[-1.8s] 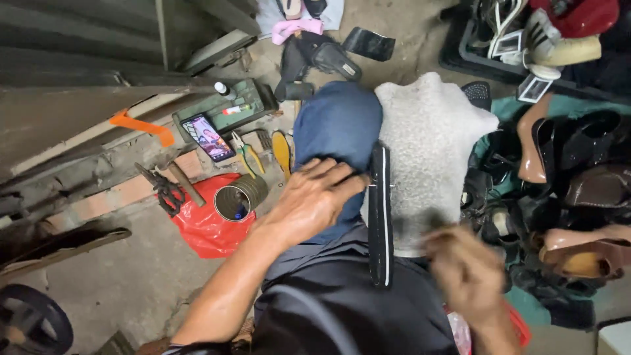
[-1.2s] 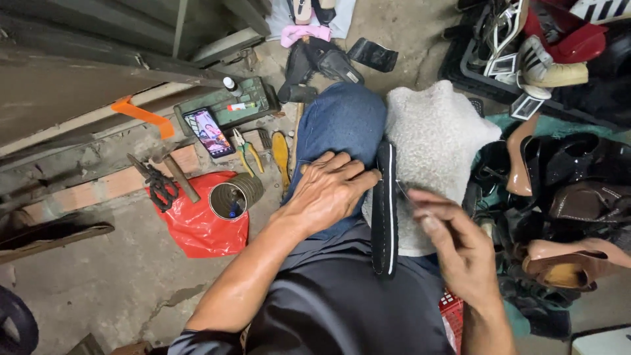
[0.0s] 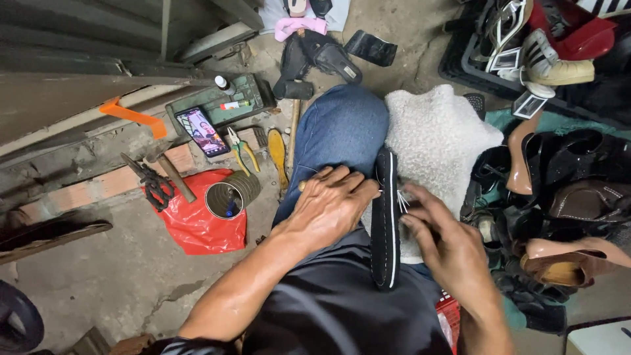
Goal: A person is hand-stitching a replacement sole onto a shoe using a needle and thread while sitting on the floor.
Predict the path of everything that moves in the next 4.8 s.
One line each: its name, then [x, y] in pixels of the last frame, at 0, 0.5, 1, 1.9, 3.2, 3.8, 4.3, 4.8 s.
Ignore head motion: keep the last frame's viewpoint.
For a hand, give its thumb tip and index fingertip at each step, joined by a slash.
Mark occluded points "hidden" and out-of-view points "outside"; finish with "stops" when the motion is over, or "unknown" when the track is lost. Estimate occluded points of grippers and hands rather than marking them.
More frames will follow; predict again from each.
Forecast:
wooden-handled stitching awl: [340, 187] [286, 194] [331, 197] [371, 191] [369, 202] [369, 202] [368, 197] [367, 193]
white thread: [401, 199] [370, 189] [375, 182] [389, 205] [382, 232] stops
left hand: [367, 196]/[368, 192] [325, 207]/[283, 191] [345, 202]/[350, 186] [376, 191]/[379, 184] [365, 212]/[375, 209] [358, 222]/[379, 200] [364, 222]/[383, 203] [365, 219]/[382, 202]
right hand: [409, 227]/[411, 182] [412, 228]/[412, 202] [439, 285]/[444, 283] [395, 268]/[397, 237] [412, 220]/[422, 252] [399, 298]/[414, 222] [380, 297]/[425, 223] [382, 288]/[412, 295]

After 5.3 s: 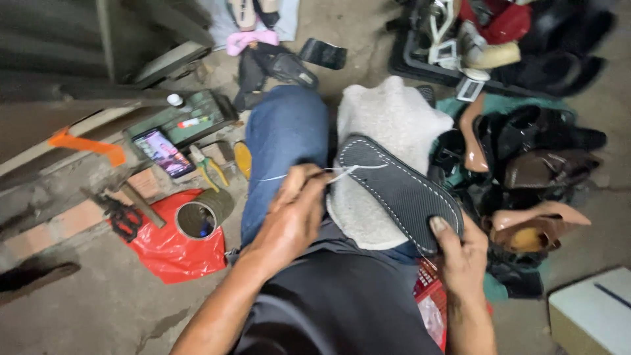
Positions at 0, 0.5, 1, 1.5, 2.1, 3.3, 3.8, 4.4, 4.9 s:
black sandal with white stitching: [399, 192] [399, 194] [398, 194] [397, 199] [374, 206] [347, 208] [347, 208] [348, 204] [352, 201]
wooden-handled stitching awl: [327, 181] [369, 187] [370, 184] [362, 180] hidden [298, 186] [307, 194] [293, 196] [308, 189]
white thread: [330, 171] [349, 165] [349, 165] [349, 165] hidden [357, 186] [356, 186] [328, 170] [328, 188]
left hand: [315, 197]/[331, 176] [343, 215]/[371, 186] [346, 208]/[374, 180] [331, 202]/[367, 178] [327, 192]/[354, 174] [331, 190]/[328, 195] [337, 198]/[321, 195] [302, 198]/[294, 207] [334, 233]/[335, 227]
right hand: [438, 226]/[429, 213] [441, 222]/[435, 208] [436, 225]/[433, 213] [412, 245]/[424, 200] [363, 259]/[389, 205] [373, 196]/[366, 188] [380, 205]/[380, 166] [430, 238]/[421, 245] [349, 241]/[368, 180]

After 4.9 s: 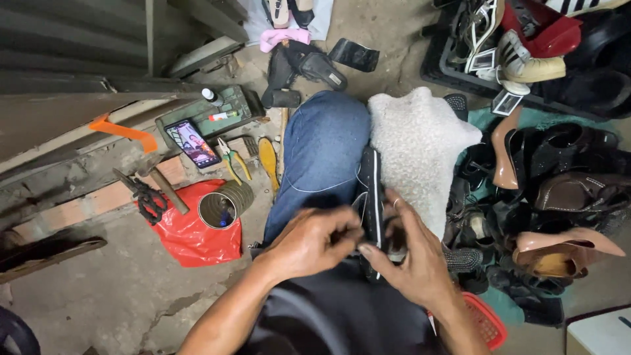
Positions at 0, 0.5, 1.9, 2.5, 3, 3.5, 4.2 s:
wooden-handled stitching awl: [328, 195] [343, 190] [349, 203] [191, 190] [180, 169] [180, 164] [182, 157]
white thread: [350, 197] [368, 208] [372, 209] [356, 192] [354, 188] [361, 186] [364, 187]
left hand: [351, 241]/[352, 235] [352, 198]/[357, 187] [351, 209]/[354, 201] [192, 196]/[188, 184] [182, 171]/[168, 164] [195, 156]/[161, 127] [188, 151]/[170, 131]
right hand: [365, 250]/[390, 191] [371, 249]/[386, 216] [373, 255]/[387, 216] [466, 207]/[475, 201] [392, 218]/[393, 194] [408, 229]/[409, 209] [411, 230]/[413, 215]

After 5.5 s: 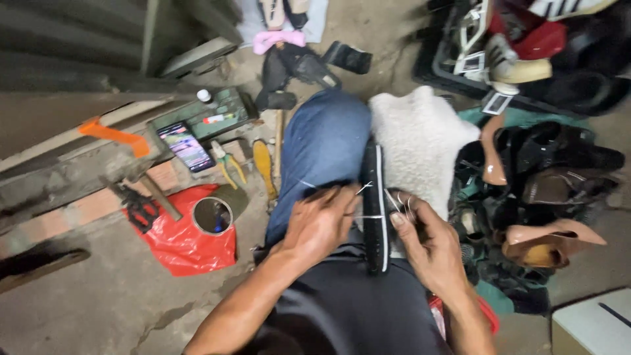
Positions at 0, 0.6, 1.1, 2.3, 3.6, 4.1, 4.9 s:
black sandal with white stitching: [375, 209] [370, 209] [370, 212] [372, 210] [403, 194] [404, 198] [372, 205]
wooden-handled stitching awl: [355, 194] hidden hidden hidden [394, 188] [381, 185] [351, 184]
white thread: [373, 215] [362, 224] [362, 225] [366, 227] [358, 170] [358, 170] [408, 188]
left hand: [347, 208]/[357, 193] [348, 216]/[361, 191] [348, 217]/[361, 190] [354, 217]/[360, 196] [371, 204]/[403, 192] [351, 208]/[381, 183] [337, 196]/[352, 175]
right hand: [396, 219]/[396, 198] [405, 204]/[415, 196] [430, 215]/[410, 234] [372, 251]/[384, 211] [431, 223]/[427, 214] [416, 238]/[425, 201] [456, 186]/[471, 191]

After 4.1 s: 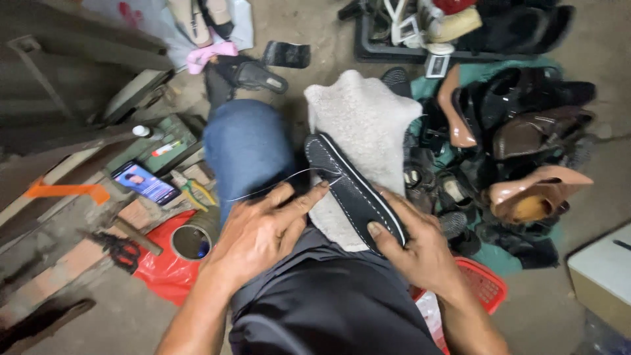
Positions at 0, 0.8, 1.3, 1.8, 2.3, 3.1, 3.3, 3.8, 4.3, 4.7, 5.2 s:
black sandal with white stitching: [355, 192] [323, 208] [318, 209] [317, 213] [319, 215] [319, 215] [319, 215] [317, 214] [325, 212] [334, 216] [330, 216]
wooden-handled stitching awl: [323, 187] [296, 192] [297, 196] [297, 199] [297, 202] [221, 233] [248, 231] [298, 214] [289, 194] [260, 248] hidden
white thread: [294, 176] [354, 183] [320, 206] [329, 203] [328, 195] [297, 203] [285, 208] [287, 198] [315, 213] [294, 217] [300, 199]
left hand: [299, 217]/[322, 186] [285, 207]/[295, 183] [291, 199]/[292, 192] [292, 210]/[295, 202] [299, 207]/[299, 211] [260, 228]/[220, 233] [266, 225]/[248, 234] [302, 228]/[302, 211] [291, 206]/[291, 186] [273, 259]/[275, 251] [223, 222]/[228, 217]
right hand: [375, 231]/[376, 191] [403, 169]/[418, 171] [367, 229]/[357, 225] [344, 224]/[331, 192] [346, 205]/[328, 170] [360, 221]/[356, 204] [370, 241]/[364, 236] [316, 272]/[330, 201] [341, 245]/[343, 206] [347, 252]/[354, 211] [371, 194]/[370, 188]

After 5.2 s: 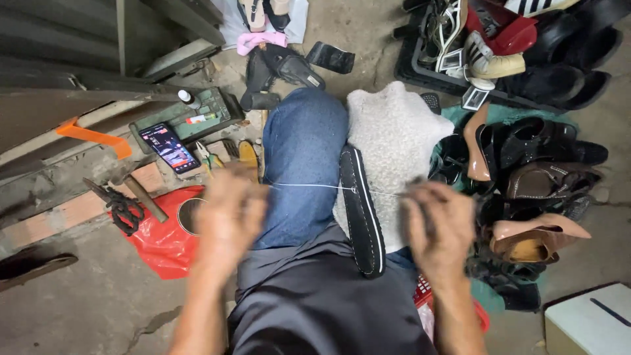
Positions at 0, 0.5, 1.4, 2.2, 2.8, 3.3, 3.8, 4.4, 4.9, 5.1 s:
black sandal with white stitching: [362, 211] [360, 214] [369, 213] [389, 197] [389, 198] [395, 201] [367, 195] [387, 189] [402, 195] [404, 198]
wooden-handled stitching awl: hidden hidden hidden [385, 192] [387, 189] hidden hidden [325, 177] stops
white thread: [340, 187] [360, 229] [361, 235] [316, 187] stops
left hand: [260, 193]/[266, 189] [329, 227]/[350, 202] [344, 226]/[361, 205] [352, 217]/[375, 190] [352, 216]/[378, 188] [338, 213]/[373, 182] [324, 190]/[349, 172] [170, 167]/[167, 157] [171, 163]/[144, 133] [170, 157]/[148, 136]
right hand: [406, 198]/[408, 191] [396, 228]/[396, 230] [360, 266]/[375, 228] [426, 223]/[416, 215] [425, 225]/[417, 219] [406, 240]/[418, 206] [371, 228]/[382, 197] [408, 220]/[414, 192] [430, 224]/[436, 200] [431, 225]/[438, 202]

